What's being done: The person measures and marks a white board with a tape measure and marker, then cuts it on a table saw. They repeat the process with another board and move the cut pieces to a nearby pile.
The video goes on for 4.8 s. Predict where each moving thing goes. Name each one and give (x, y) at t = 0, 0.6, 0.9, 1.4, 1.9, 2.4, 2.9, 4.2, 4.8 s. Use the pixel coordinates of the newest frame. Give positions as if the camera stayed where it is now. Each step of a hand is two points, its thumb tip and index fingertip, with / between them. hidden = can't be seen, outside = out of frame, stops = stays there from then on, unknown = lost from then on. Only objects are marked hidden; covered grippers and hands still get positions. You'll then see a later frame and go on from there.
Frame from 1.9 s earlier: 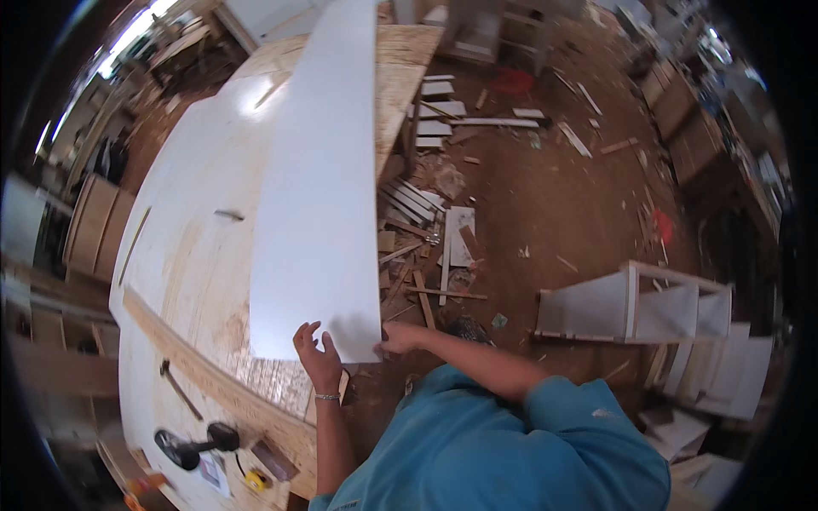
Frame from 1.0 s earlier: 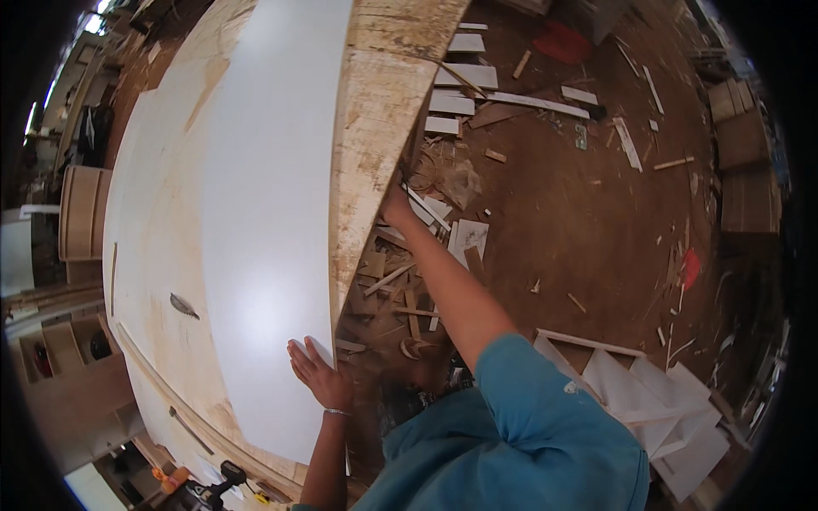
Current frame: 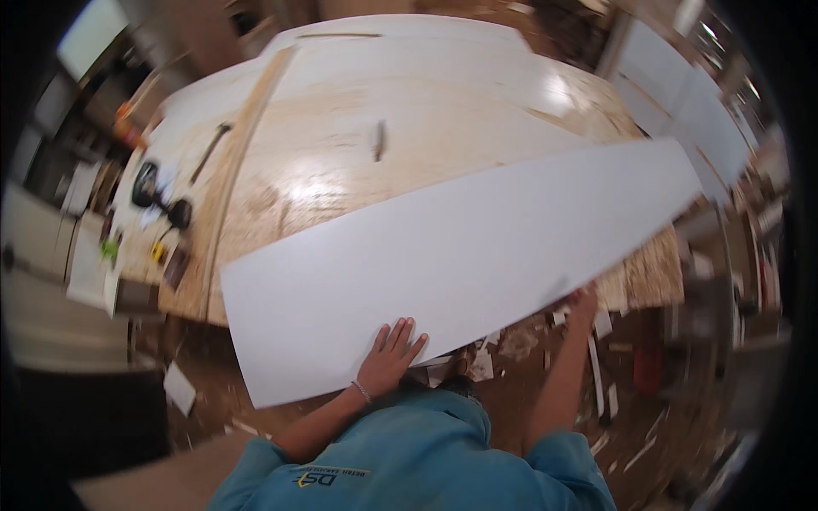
long white board: (460, 255) (437, 271) (433, 283) (426, 277) (412, 261) (414, 263) (416, 266) (398, 261) (401, 278)
yellow tape measure: (159, 253) (159, 253) (159, 253) (159, 253) (159, 253) (159, 253) (159, 253) (159, 253) (157, 276)
left hand: (402, 359)/(423, 334) (374, 380)/(392, 361) (364, 372)/(385, 359) (337, 352)/(360, 334) (313, 332)/(329, 308) (306, 331)/(324, 305) (324, 349)/(303, 315) (232, 349)/(237, 344) (164, 276)/(157, 266)
right hand: (592, 279)/(582, 281) (581, 259)/(572, 262) (581, 291)/(572, 288) (569, 312)/(559, 309) (558, 310)/(547, 308) (553, 312)/(546, 310) (580, 312)/(578, 305) (568, 318)/(560, 323) (415, 401)/(420, 407)

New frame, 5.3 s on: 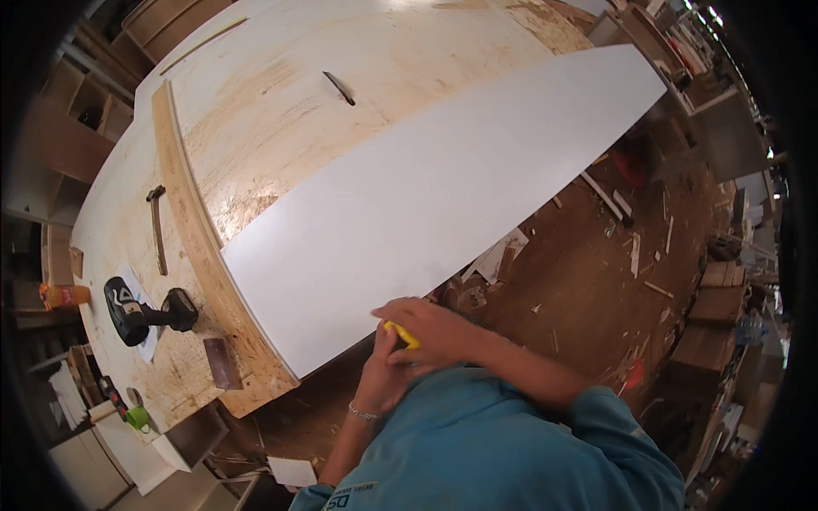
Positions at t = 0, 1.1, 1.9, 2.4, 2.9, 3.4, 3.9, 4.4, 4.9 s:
yellow tape measure: (401, 336) (521, 278) stops
left hand: (391, 330)/(405, 319) (387, 237)/(372, 214) (385, 234)/(371, 214) (429, 224)/(432, 203) (432, 209)/(433, 183) stops
right hand: (391, 358)/(377, 310) (491, 284)/(506, 277) stops

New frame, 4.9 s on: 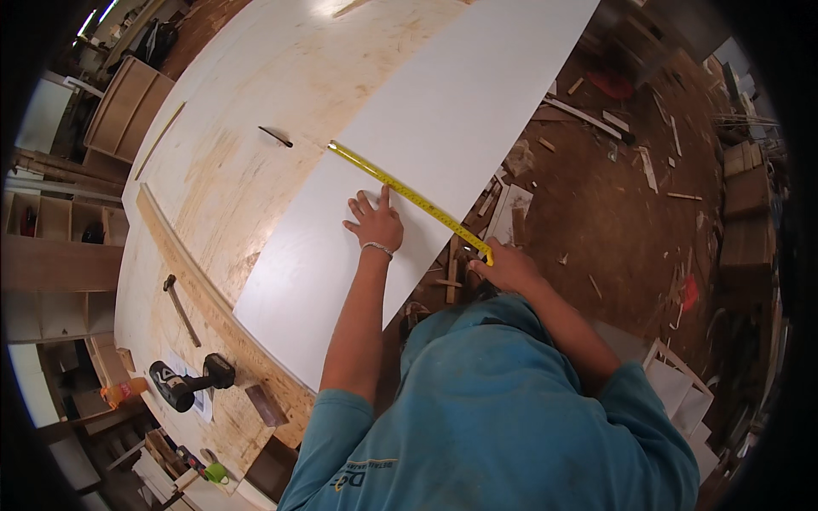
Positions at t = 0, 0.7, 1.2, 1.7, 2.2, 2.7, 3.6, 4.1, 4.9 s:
yellow tape measure: (489, 255) (491, 256) (491, 255) (445, 301) (394, 368) (397, 393) (385, 384) stops
right hand: (475, 264)/(492, 248) (475, 264)/(491, 248) (472, 262)/(488, 250) (424, 295)/(422, 278) outside unknown

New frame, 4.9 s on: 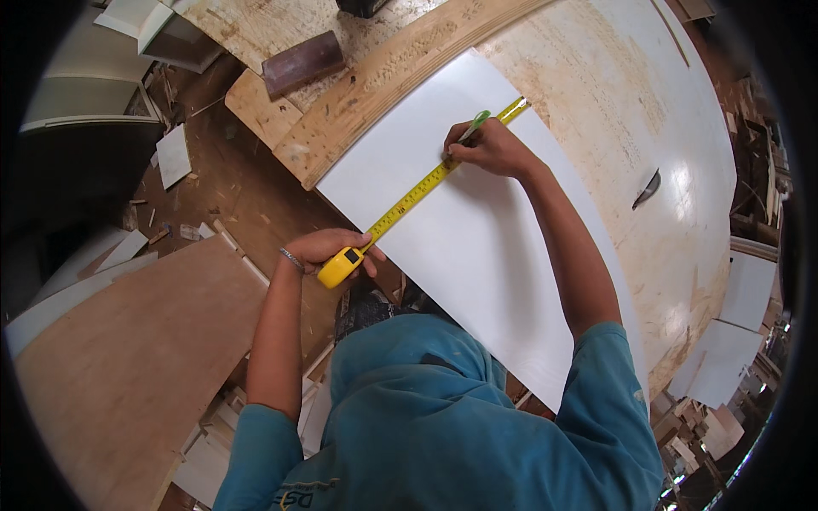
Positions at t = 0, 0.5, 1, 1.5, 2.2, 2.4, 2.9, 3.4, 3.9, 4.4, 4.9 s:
yellow tape measure: (340, 267) (398, 293) (401, 336) (445, 343) (536, 366) (543, 382) (466, 351) (464, 304) (465, 306) (450, 317) (448, 317)
green marker: (470, 129) (443, 284) (419, 336) (452, 349) (537, 369) (538, 385) (475, 354) (471, 310) (472, 313) (458, 326) (456, 325)
left hand: (372, 234)/(379, 260) (381, 258)/(409, 262) (337, 287)/(303, 249) (214, 256)/(204, 233) (156, 200)/(159, 193) (143, 184)/(143, 178) (392, 177)/(377, 170) (470, 111)/(458, 105) (483, 114)/(470, 107) (486, 117)/(470, 109) (491, 111)/(476, 103)
right hand: (454, 148)/(450, 152) (414, 280)/(416, 245) (389, 359)/(384, 309) (435, 356)/(443, 322) (519, 371)/(538, 343) (523, 375)/(546, 354) (458, 338)/(479, 328) (461, 289)/(477, 287) (463, 291)/(477, 290) (448, 301)/(462, 300) (446, 302)/(459, 302)

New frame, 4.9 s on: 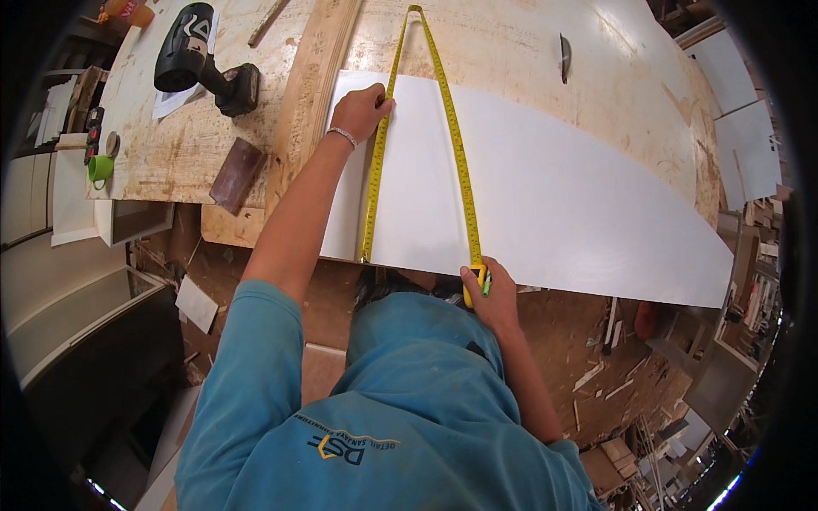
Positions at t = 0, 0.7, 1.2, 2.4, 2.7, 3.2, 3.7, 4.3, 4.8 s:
yellow tape measure: (476, 281) (474, 281) (474, 281) (464, 302) (473, 306) (437, 272) (392, 251) (366, 296) (358, 299)
green marker: (487, 282) (487, 284) (487, 282) (482, 311) (495, 296) (447, 274) (390, 261) (363, 308) (355, 310)
left hand: (392, 103)/(378, 106) (392, 98)/(375, 103) (389, 98)/(376, 103) (444, 284)/(450, 278) (397, 246)/(399, 217) (350, 194)/(341, 167) (393, 92)/(397, 76) (408, 88)/(409, 68) (351, 274)/(352, 286)
right hand: (465, 270)/(478, 263) (464, 270)/(477, 263) (464, 270)/(478, 261) (448, 314)/(455, 288) (466, 285)/(473, 279) (426, 258)/(441, 255) (378, 242)/(403, 247) (356, 289)/(381, 290) (343, 293)/(374, 292)

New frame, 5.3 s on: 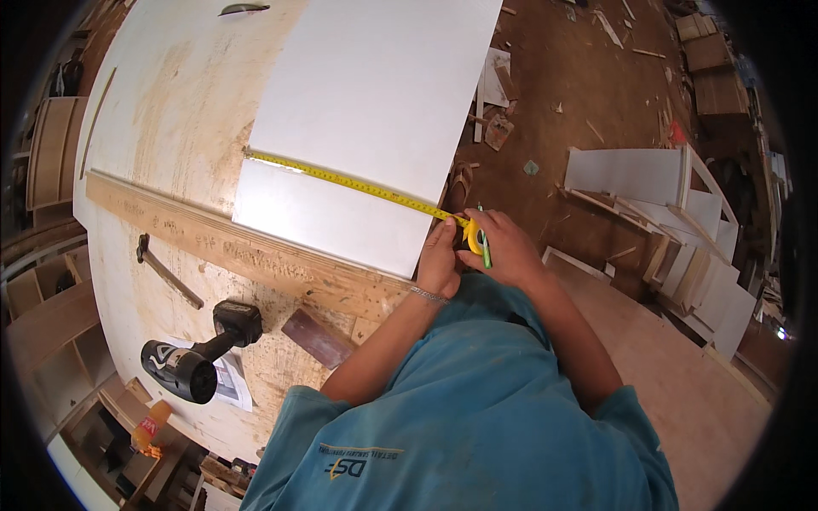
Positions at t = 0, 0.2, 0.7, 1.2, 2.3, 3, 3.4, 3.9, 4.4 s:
yellow tape measure: (472, 236) (470, 234) (466, 236) (470, 232) (488, 234) (484, 235) (428, 263) (322, 253) (260, 203)
green marker: (484, 244) (484, 243) (480, 245) (490, 244) (355, 213) (366, 208) (589, 136) (584, 171) (523, 218)
left hand: (450, 219)/(466, 216) (448, 217)/(465, 211) (438, 216)/(453, 207) (439, 216)/(456, 212) (446, 214)/(459, 210) (445, 218)/(461, 217) (419, 238)/(431, 246) (332, 250)/(330, 252) (278, 204)/(259, 210)
right hand: (463, 255)/(471, 213) (465, 255)/(468, 213) (462, 256)/(465, 213) (463, 248)/(466, 203) (338, 206)/(341, 198) (348, 193)/(353, 186) (545, 74)/(533, 59) (557, 163)/(563, 166) (496, 230)/(499, 234)

